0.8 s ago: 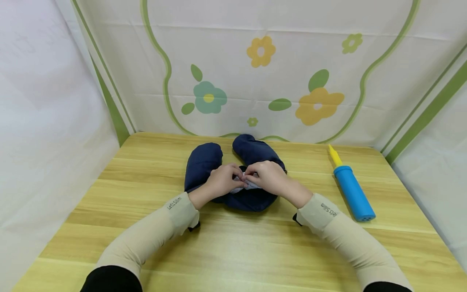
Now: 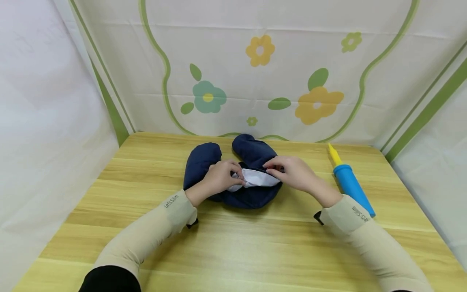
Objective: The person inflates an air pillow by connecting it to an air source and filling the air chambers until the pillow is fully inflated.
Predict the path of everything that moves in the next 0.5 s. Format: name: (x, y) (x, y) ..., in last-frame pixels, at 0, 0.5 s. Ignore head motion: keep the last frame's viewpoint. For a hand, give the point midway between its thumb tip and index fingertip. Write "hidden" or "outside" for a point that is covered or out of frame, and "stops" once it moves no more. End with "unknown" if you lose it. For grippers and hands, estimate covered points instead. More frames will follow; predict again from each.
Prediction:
right hand: (267, 171) (303, 159)

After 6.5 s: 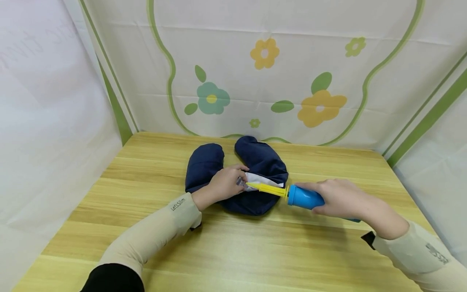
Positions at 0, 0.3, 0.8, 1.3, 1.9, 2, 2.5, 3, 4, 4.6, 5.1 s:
blue hand pump with yellow nozzle: (310, 199) (310, 201) (310, 196) (310, 189) (314, 182) (313, 183) (309, 186) (311, 187) (307, 189) (306, 182) (303, 180)
right hand: (304, 201) (304, 202) (306, 199) (306, 189) (305, 181) (304, 181) (297, 183) (302, 186) (303, 190) (303, 182) (300, 180)

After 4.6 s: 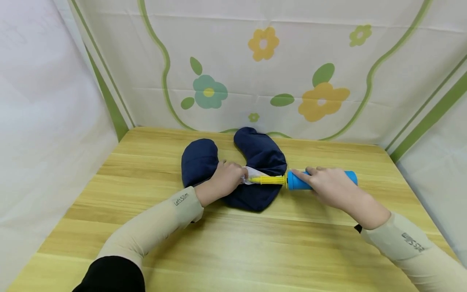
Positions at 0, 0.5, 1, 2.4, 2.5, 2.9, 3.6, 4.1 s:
navy U-shaped inflatable neck pillow: (244, 191) (243, 191) (241, 192) (236, 188) (236, 188) (232, 192) (220, 181) (216, 177)
blue hand pump with yellow nozzle: (306, 180) (303, 178) (301, 180) (296, 174) (295, 174) (291, 173) (286, 174) (280, 173)
left hand: (245, 182) (244, 182) (241, 183) (238, 177) (238, 176) (235, 183) (260, 176) (259, 173)
right hand: (303, 180) (300, 178) (299, 179) (294, 175) (294, 174) (291, 173) (285, 174) (278, 173)

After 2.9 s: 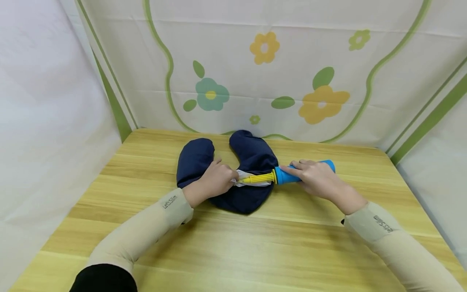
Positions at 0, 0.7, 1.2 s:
navy U-shaped inflatable neck pillow: (233, 192) (221, 182) (218, 177)
blue hand pump with yellow nozzle: (291, 174) (286, 175) (280, 173)
left hand: (236, 183) (261, 176) (260, 173)
right hand: (291, 174) (285, 175) (279, 174)

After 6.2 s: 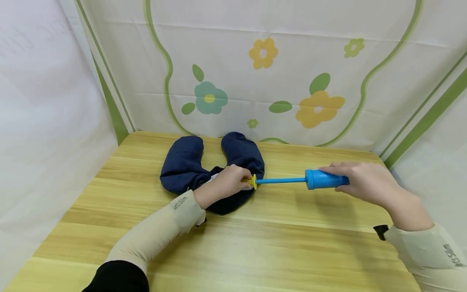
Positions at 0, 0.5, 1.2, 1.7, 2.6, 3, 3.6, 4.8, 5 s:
blue hand pump with yellow nozzle: (318, 179) (300, 179) (271, 177) (294, 173) (278, 179) (270, 177) (308, 174) (270, 182) (270, 182)
right hand: (331, 182) (308, 183) (274, 179) (301, 176) (283, 182) (275, 179) (319, 178) (274, 185) (275, 184)

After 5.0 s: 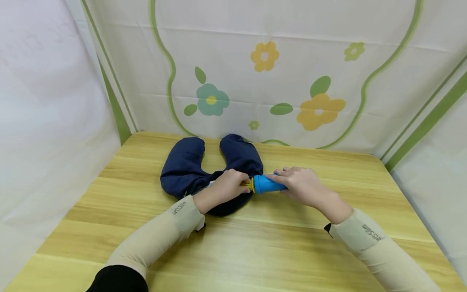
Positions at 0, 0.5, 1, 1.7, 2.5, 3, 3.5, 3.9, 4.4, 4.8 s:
blue hand pump with yellow nozzle: (270, 183) (303, 177) (312, 178) (272, 183) (297, 180) (314, 177) (286, 181) (269, 185) (294, 181) (314, 181)
right hand: (275, 186) (313, 181) (323, 182) (277, 187) (304, 184) (325, 181) (292, 185) (274, 188) (300, 185) (327, 184)

